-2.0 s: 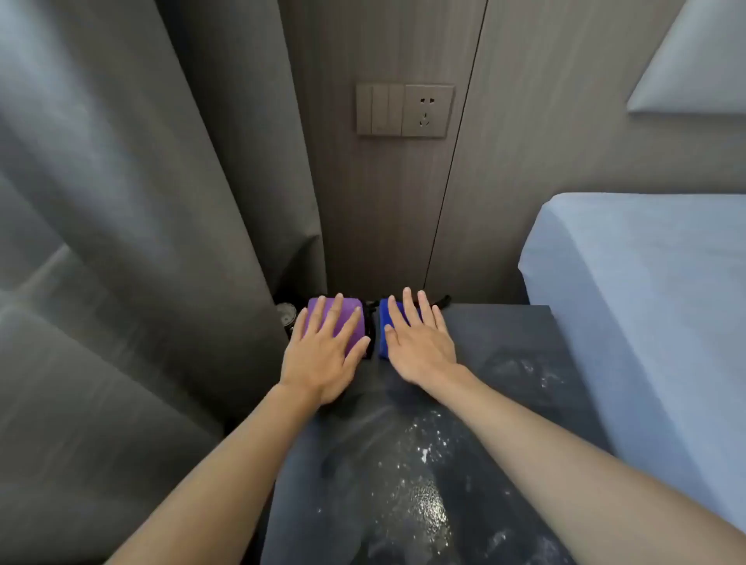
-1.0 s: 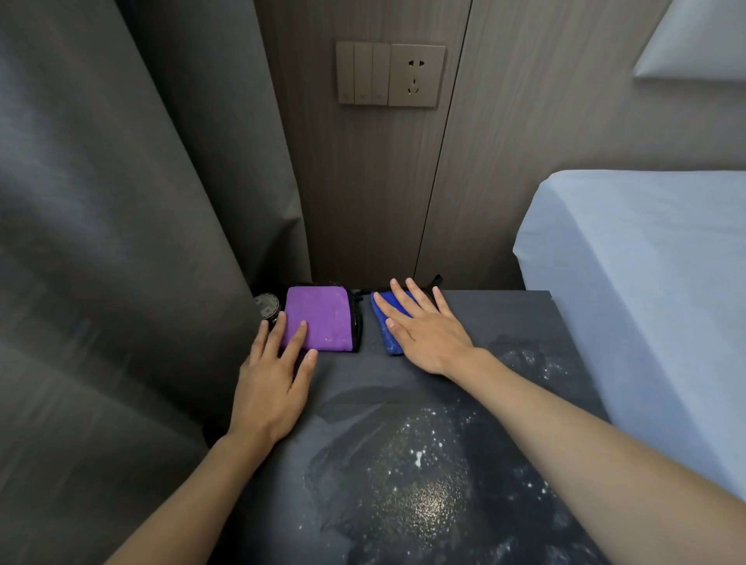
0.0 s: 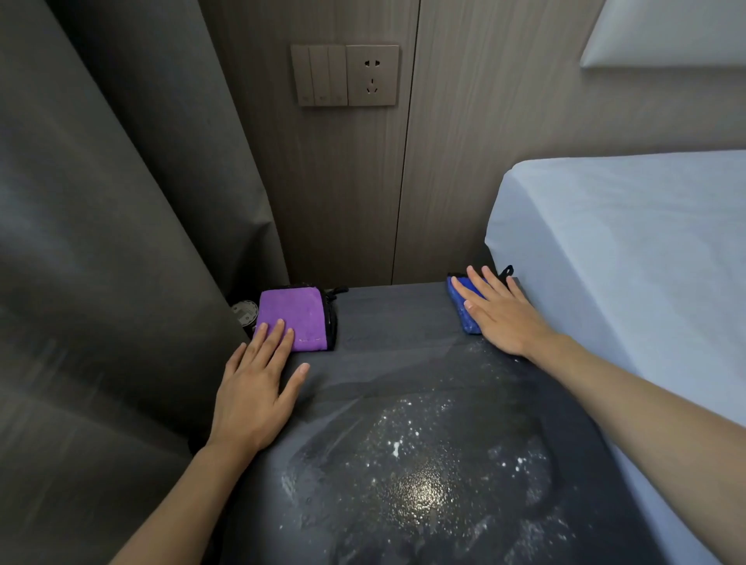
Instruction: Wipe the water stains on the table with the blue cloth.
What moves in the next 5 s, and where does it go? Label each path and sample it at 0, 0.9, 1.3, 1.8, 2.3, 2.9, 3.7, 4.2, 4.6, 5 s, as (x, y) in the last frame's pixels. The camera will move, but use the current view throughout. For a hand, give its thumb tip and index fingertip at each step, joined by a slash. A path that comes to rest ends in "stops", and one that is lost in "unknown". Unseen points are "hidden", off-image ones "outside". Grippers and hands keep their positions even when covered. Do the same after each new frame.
blue cloth with dark grey back: (478, 304) (472, 344) (419, 357) (374, 369) (316, 387) (289, 434) (404, 414) (487, 385) (522, 375) (539, 387)
left hand: (301, 364)/(289, 326) (294, 360)/(289, 325) (289, 358)/(289, 326) (283, 358)/(289, 328) (288, 365)/(300, 332) (283, 354)/(307, 336) (281, 404)/(290, 361) (273, 391)/(290, 361) stops
right hand: (468, 300)/(458, 272) (457, 339)/(478, 310) (396, 350)/(426, 324) (350, 366)/(379, 335) (285, 404)/(298, 358) (269, 443)/(247, 414) (402, 426)/(365, 410) (483, 389)/(451, 366) (512, 373)/(493, 343) (520, 382)/(523, 347)

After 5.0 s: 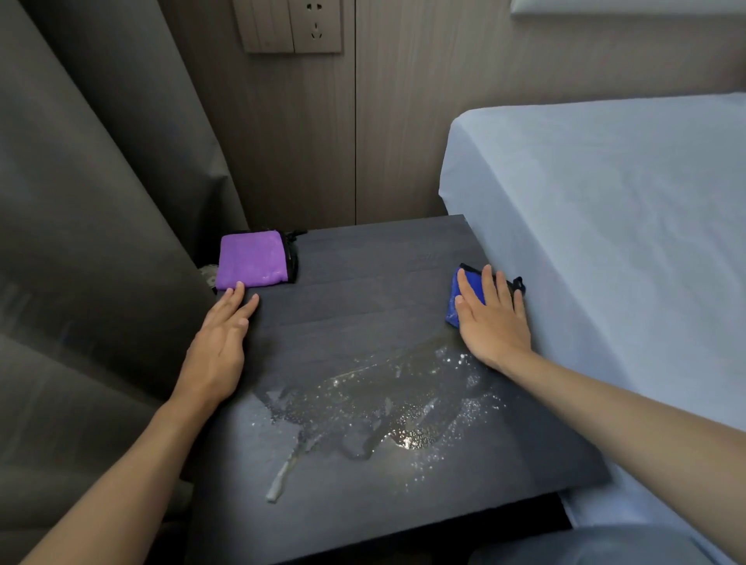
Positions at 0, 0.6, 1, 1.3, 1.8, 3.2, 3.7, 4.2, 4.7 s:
blue cloth with dark grey back: (480, 299) (466, 334) (462, 340) (449, 345) (420, 359) (268, 395) (261, 436) (265, 431) (306, 467)
left hand: (237, 317)/(251, 295) (237, 316)/(253, 293) (238, 317)/(252, 293) (237, 320)/(252, 294) (240, 323)/(253, 294) (252, 329)/(255, 289) (256, 329)/(252, 290) stops
right hand: (464, 296)/(467, 268) (452, 318)/(471, 309) (446, 325)/(444, 292) (433, 324)/(451, 295) (401, 339)/(429, 306) (234, 392)/(255, 340) (246, 404)/(228, 366) (230, 418)/(260, 362) (300, 472)/(250, 444)

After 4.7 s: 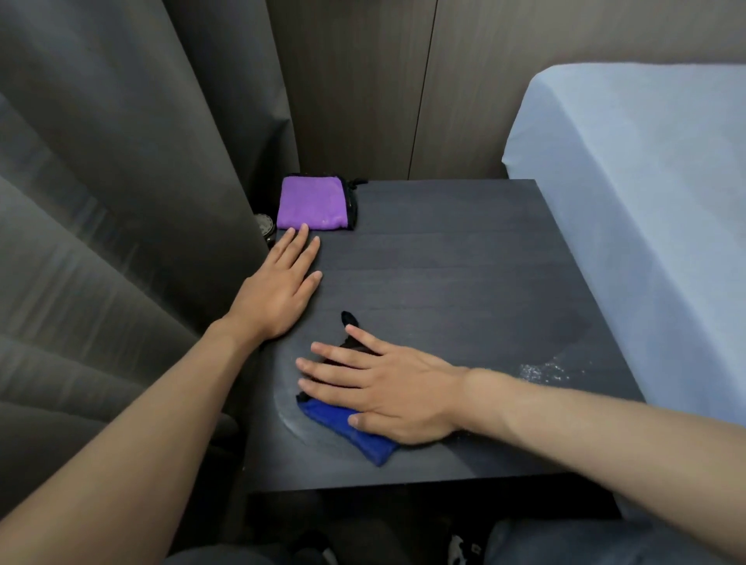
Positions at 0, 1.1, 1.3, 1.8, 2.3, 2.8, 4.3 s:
blue cloth with dark grey back: (359, 405) (523, 373) (558, 363) (583, 364) (585, 390) (580, 393) (505, 415)
left hand: (316, 270)/(313, 233) (315, 272)/(311, 236) (316, 273)/(311, 236) (314, 273)/(310, 238) (316, 271)/(311, 237) (315, 275)/(309, 248) (329, 292)/(321, 257)
right hand: (353, 409)/(306, 376) (498, 379)/(461, 343) (534, 365)/(500, 329) (568, 353)/(561, 310) (553, 369)/(538, 326) (561, 365)/(561, 314) (495, 384)/(535, 355)

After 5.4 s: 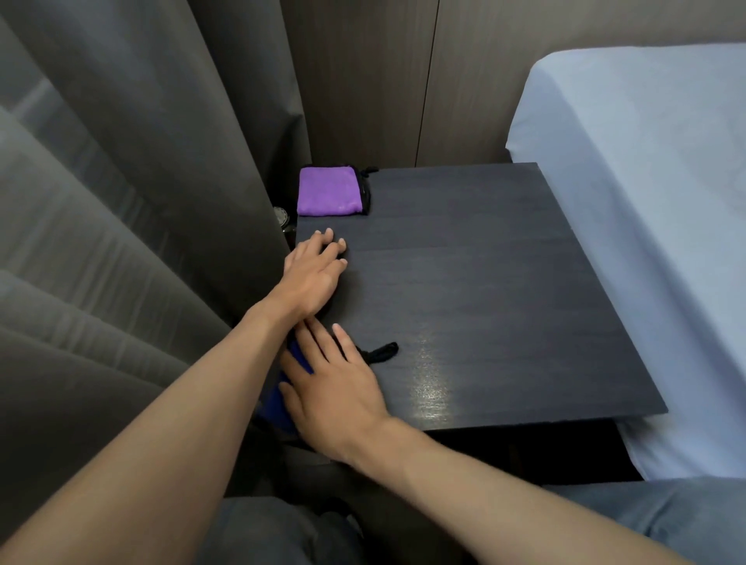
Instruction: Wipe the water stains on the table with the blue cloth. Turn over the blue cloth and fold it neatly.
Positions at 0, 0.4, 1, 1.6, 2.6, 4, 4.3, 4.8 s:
blue cloth with dark grey back: (307, 390) (327, 402) (346, 404) (429, 190) (428, 59) (381, 34) (398, 43) (450, 32)
left hand: (337, 257)/(342, 241) (339, 263)/(341, 240) (317, 283)/(343, 268) (373, 149)/(343, 142) (412, 58)/(439, 52) outside outside outside
right hand: (283, 376)/(281, 334) (299, 400)/(273, 363) (344, 377)/(350, 352) (421, 154)/(429, 139) (429, 44)/(437, 42) outside/(460, 75) (436, 37)/(432, 36) outside

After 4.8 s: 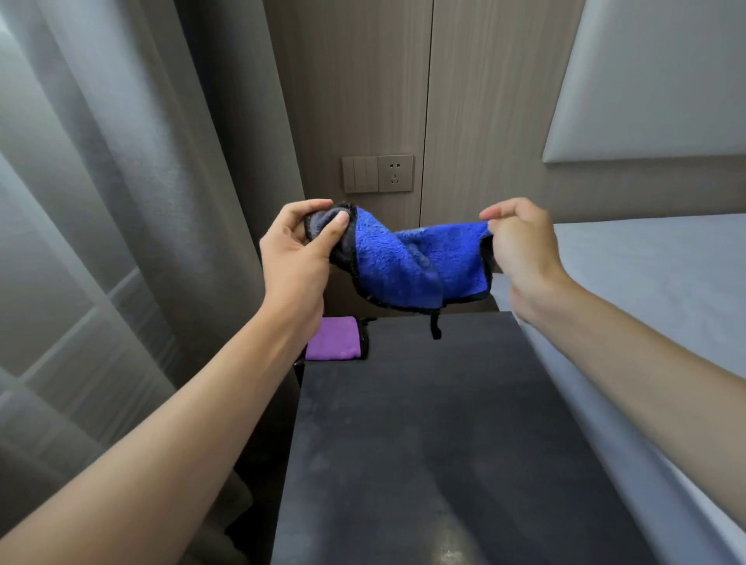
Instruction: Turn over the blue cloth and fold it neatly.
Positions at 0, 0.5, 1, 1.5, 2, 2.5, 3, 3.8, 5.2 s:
blue cloth with dark grey back: (406, 261) (372, 282) (413, 260) (397, 271) (400, 280) (409, 251) (459, 305) (437, 277) (425, 366)
left hand: (344, 221)/(333, 211) (369, 212)/(356, 199) (341, 229)/(360, 247) (383, 261)/(385, 225) (349, 249)/(327, 228) (343, 245)/(335, 248) (441, 276)/(463, 266) (395, 257)/(414, 242) (397, 363)/(398, 359)
right hand: (500, 230)/(477, 216) (374, 265)/(400, 282) (437, 152)/(445, 179) (464, 260)/(436, 238) (464, 227)/(465, 212) (484, 193)/(481, 193) (416, 184)/(423, 184) (458, 240)/(439, 233) (441, 350)/(445, 347)

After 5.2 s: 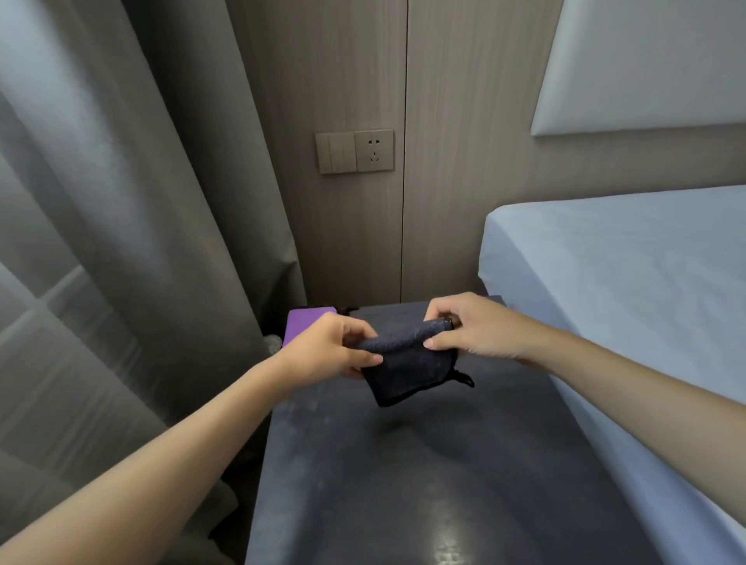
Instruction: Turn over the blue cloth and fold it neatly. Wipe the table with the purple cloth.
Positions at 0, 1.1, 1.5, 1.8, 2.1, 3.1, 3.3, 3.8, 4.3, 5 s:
blue cloth with dark grey back: (408, 361) (484, 323) stops
purple cloth: (309, 325) (309, 325) (309, 325) (309, 325) (309, 325) (318, 329) (328, 328) (376, 322) (410, 319) (387, 344)
left hand: (377, 358)/(379, 353) (477, 335)/(477, 319) (478, 326)/(474, 300) (409, 296)/(397, 279) (323, 311)/(314, 290) (334, 326)/(311, 307) (343, 326)/(318, 306) (394, 320)/(367, 299) (409, 321)/(408, 298) (380, 343)/(386, 320)
right hand: (425, 342)/(429, 339) (478, 322)/(471, 301) (478, 315)/(471, 289) (509, 301)/(503, 287) (407, 303)/(405, 284) (324, 330)/(321, 306) (332, 329)/(328, 305) (379, 323)/(376, 299) (403, 328)/(417, 299) (379, 349)/(402, 326)

